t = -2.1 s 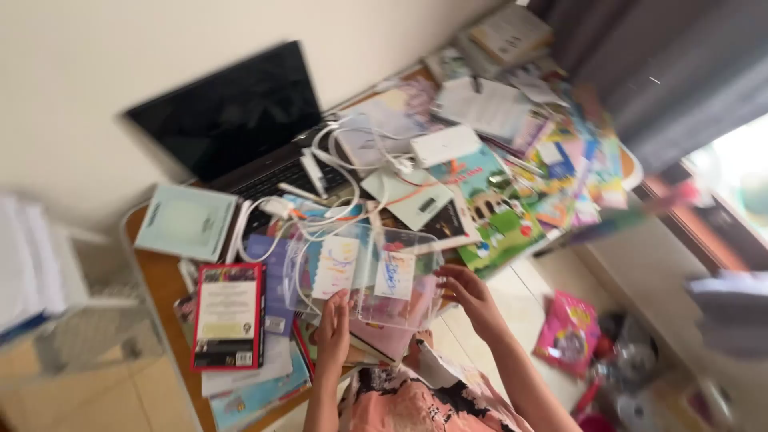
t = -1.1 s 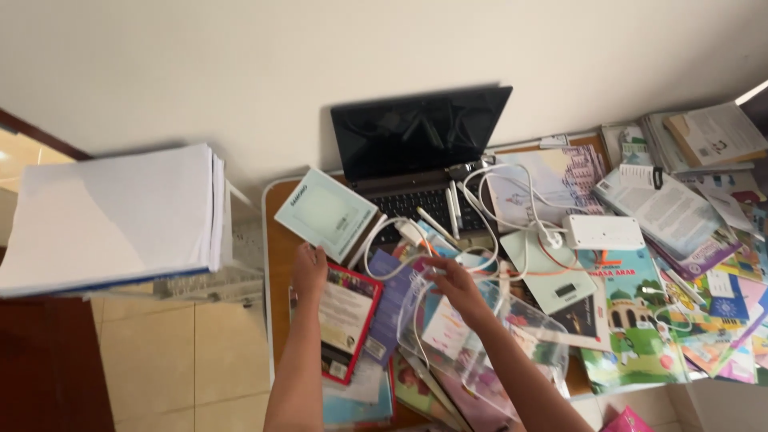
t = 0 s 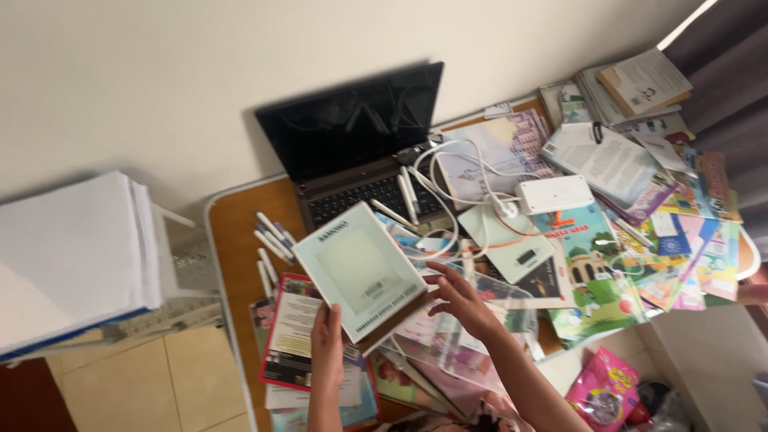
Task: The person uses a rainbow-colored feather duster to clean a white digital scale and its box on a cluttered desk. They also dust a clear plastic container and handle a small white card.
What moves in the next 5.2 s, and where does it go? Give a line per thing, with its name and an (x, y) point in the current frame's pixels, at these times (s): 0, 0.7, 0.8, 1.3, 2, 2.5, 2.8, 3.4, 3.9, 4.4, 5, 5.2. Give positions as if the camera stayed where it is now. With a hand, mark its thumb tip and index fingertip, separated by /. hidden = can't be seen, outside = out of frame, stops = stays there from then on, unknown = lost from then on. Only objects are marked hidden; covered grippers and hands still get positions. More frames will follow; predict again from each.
white digital scale: (506, 241) (506, 241) (506, 241) (506, 236) (512, 243) (526, 255) (537, 275) (551, 271) (514, 255) (564, 265) (568, 253) (566, 253)
Samono scale box: (360, 271) (448, 290) (447, 292) (448, 295) (413, 287) (409, 284) (402, 284) (442, 289) (431, 279) stops
left hand: (337, 307)/(336, 291) (450, 334)/(417, 316) (449, 336)/(417, 320) (452, 343)/(421, 330) (427, 341)/(399, 334) (423, 336)/(396, 328) (415, 331)/(388, 328) (448, 336)/(415, 323) (437, 323)/(410, 311) (538, 301)/(524, 279) (525, 274)/(520, 255) (536, 280)/(531, 257)
right hand: (440, 279)/(426, 265) (542, 267)/(537, 257) (552, 258)/(554, 243) (536, 255)/(542, 246) (552, 260)/(536, 251) (570, 280)/(551, 274) (586, 297)/(565, 288) (607, 296)/(580, 280) (567, 289)/(548, 271) (594, 308)/(584, 289) (588, 293)/(584, 282) (576, 294)/(578, 284)

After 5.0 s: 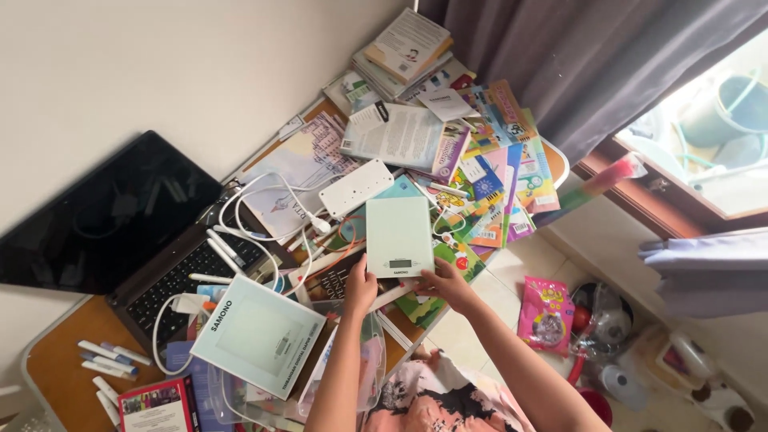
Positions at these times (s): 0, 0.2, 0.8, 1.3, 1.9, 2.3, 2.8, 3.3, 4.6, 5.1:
rainbow feather duster: (582, 194) (582, 194) (582, 194) (582, 196) (576, 211) (584, 237) (534, 306) (489, 360) (426, 343) (426, 343)
clear plastic duster sleeve: (596, 185) (596, 185) (596, 185) (597, 187) (588, 209) (597, 234) (497, 307) (488, 256) outside (380, 395)
left hand: (369, 274)/(366, 255) (373, 278)/(365, 257) (544, 222)/(545, 207) (583, 207)/(585, 198) (566, 246)/(562, 236) (584, 282)/(559, 242) (512, 315)/(517, 315) (535, 344)/(496, 311) outside outside
right hand: (421, 269)/(425, 255) (420, 271)/(427, 257) (595, 221)/(595, 214) (616, 179)/(634, 160) (606, 209)/(605, 211) (631, 242)/(635, 247) (588, 305)/(584, 279) (501, 317)/(502, 316) (485, 403)/(479, 404) (412, 372)/(413, 373)

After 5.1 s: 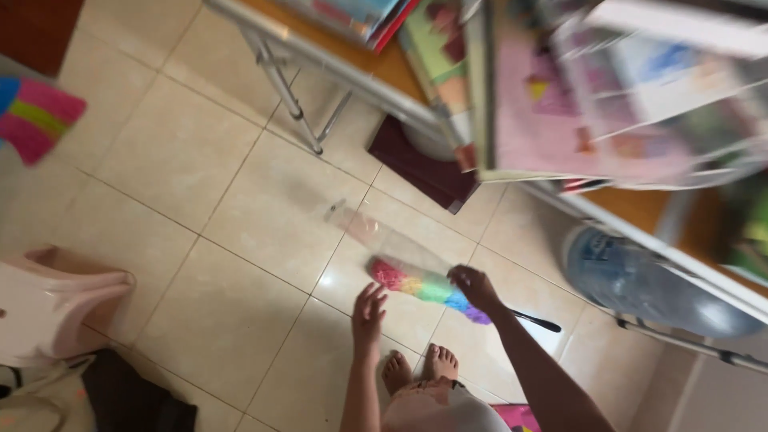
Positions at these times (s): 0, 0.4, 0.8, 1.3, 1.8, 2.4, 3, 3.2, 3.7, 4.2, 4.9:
white digital scale: outside outside outside outside outside outside outside outside outside outside (474, 263)
rainbow feather duster: (434, 290) (434, 290) (434, 307) (385, 337) (361, 337) (755, 211) outside outside outside outside (544, 107)
clear plastic duster sleeve: (394, 244) (405, 220) (412, 223) stops
left hand: (380, 297)/(374, 282) (406, 310)/(406, 300) (411, 317)/(411, 307) (441, 339)/(433, 353) (405, 359)/(354, 302) (713, 269)/(649, 219) outside/(744, 202) outside/(760, 198) outside (693, 262)/(628, 200) (345, 344)/(375, 259)
right hand: (451, 276)/(447, 278) (448, 281)/(450, 266) (444, 309)/(439, 304) (430, 340)/(420, 330) outside/(588, 379) outside outside outside outside outside outside

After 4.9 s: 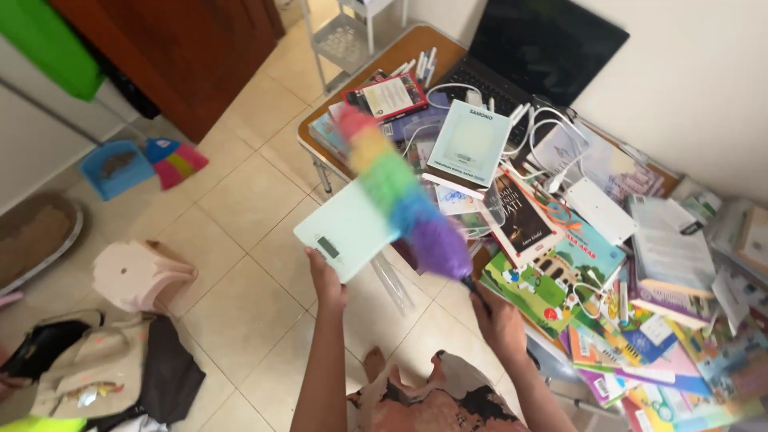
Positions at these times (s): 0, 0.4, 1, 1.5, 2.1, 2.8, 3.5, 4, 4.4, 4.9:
white digital scale: (346, 230) (321, 225) (295, 238) (291, 243) (308, 218) (279, 239) (300, 244) (331, 280) (328, 285) (334, 279)
rainbow feather duster: (402, 198) (313, 263) (345, 218) (345, 224) (297, 252) (324, 228) (370, 178) (318, 120) (280, 131) (348, 123)
left hand: (306, 251)/(326, 237) (266, 253)/(282, 243) (261, 250)/(278, 240) (257, 249)/(276, 240) (248, 245)/(262, 242) (248, 246)/(264, 239) (255, 252)/(273, 250) (292, 269)/(316, 278) (289, 269)/(312, 276) (282, 269)/(309, 269)
right hand: (473, 302)/(474, 287) (416, 331)/(414, 319) (416, 321)/(415, 305) (413, 322)/(412, 310) (399, 335)/(397, 320) (411, 316)/(408, 305) (416, 292)/(418, 282) (376, 267)/(375, 242) (377, 271)/(367, 243) (385, 261)/(381, 238)

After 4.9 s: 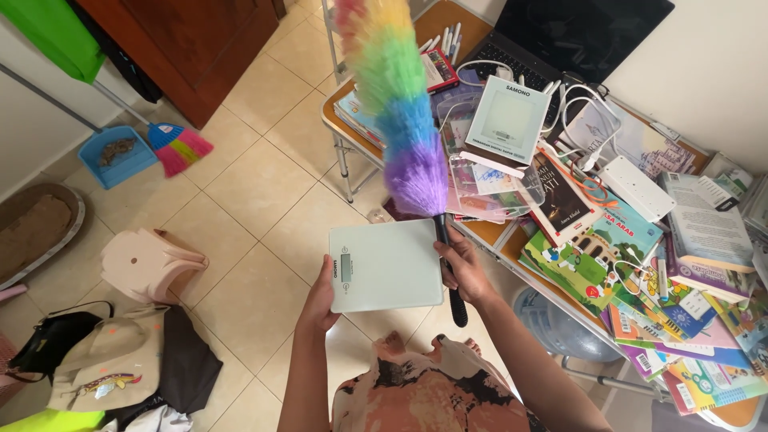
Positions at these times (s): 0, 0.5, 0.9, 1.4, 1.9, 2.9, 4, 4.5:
white digital scale: (385, 265) (382, 269) (382, 272) (367, 253) (376, 258) (367, 286) (307, 236) (293, 236)
rainbow feather duster: (398, 102) (396, 117) (393, 105) (413, 115) (417, 93) (375, 96) (380, 229) (389, 254)
left hand: (326, 256)/(350, 256) (325, 260)/(350, 263) (314, 273)/(344, 268) (363, 289)/(361, 279) (340, 267)/(362, 262) (338, 290)/(376, 280) (307, 238)/(303, 252) (300, 237)/(297, 239)
right hand: (437, 246)/(431, 222) (433, 246)/(426, 240) (430, 243)/(425, 244) (423, 239)/(422, 244) (431, 234)/(417, 223) (411, 253)/(412, 242) (492, 302)/(486, 299) (506, 325)/(493, 320)

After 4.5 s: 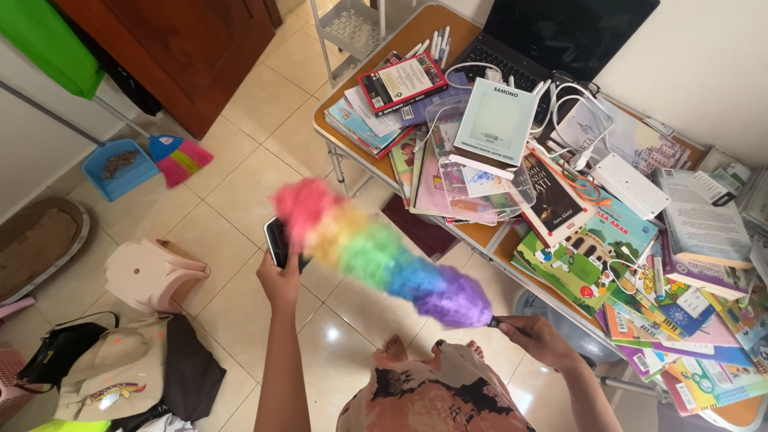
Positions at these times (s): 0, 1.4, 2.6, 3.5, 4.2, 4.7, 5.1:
white digital scale: (286, 244) (298, 245) (338, 261) (369, 275) (359, 274) (337, 249) (343, 268)
rainbow feather duster: (382, 258) (359, 220) (334, 166) (295, 132) (360, 144) (310, 242) (387, 185)
left hand: (292, 244)/(289, 246) (282, 247)/(286, 246) (312, 263)/(323, 264) (332, 269)/(334, 264) (317, 270)/(321, 267) (299, 260)/(294, 255) (304, 263)/(303, 265)
right hand: (500, 327)/(487, 321) (461, 311)/(454, 306) (422, 291)/(426, 264) (387, 280)/(392, 278) (426, 247)/(411, 262) (423, 306)/(421, 308) (452, 283)/(449, 286)

